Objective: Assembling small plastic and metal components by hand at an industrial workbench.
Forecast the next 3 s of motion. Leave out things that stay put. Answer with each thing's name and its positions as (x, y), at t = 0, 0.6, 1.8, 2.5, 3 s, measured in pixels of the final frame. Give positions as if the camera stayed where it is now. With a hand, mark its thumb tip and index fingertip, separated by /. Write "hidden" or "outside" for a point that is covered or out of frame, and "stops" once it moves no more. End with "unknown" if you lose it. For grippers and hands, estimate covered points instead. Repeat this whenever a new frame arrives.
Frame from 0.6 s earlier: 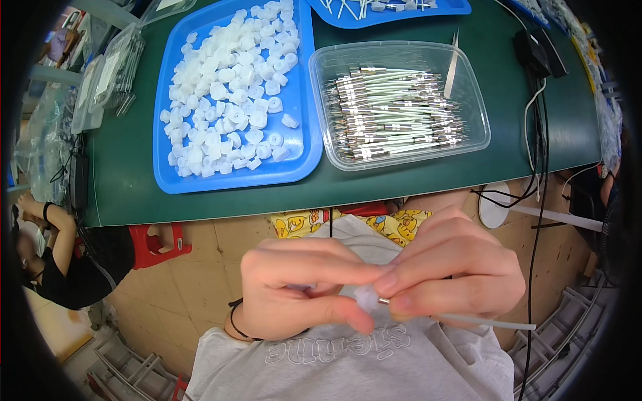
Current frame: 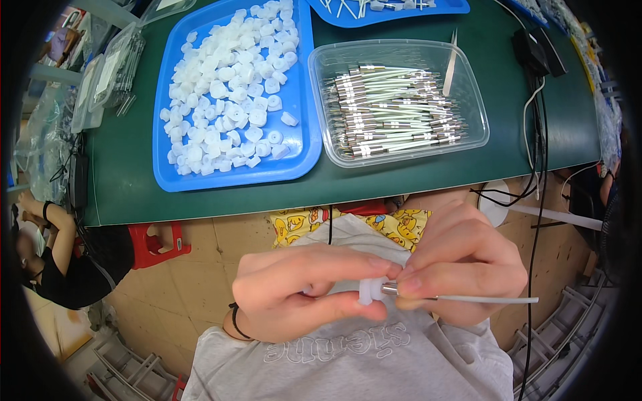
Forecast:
white plastic cap: (370, 291) (371, 271) (379, 296) (373, 293) (349, 282)
white sleeved wire with metal tip: (456, 298) (450, 271) (398, 236) (402, 231) (412, 233)
left hand: (382, 310)/(373, 260) (382, 280)/(374, 248) (358, 303)/(366, 291) (362, 298)/(361, 293) (358, 275)/(351, 260)
right hand: (387, 306)/(403, 285) (390, 281)/(393, 256) (394, 272)/(373, 268) (390, 274)/(376, 264) (361, 282)/(356, 260)

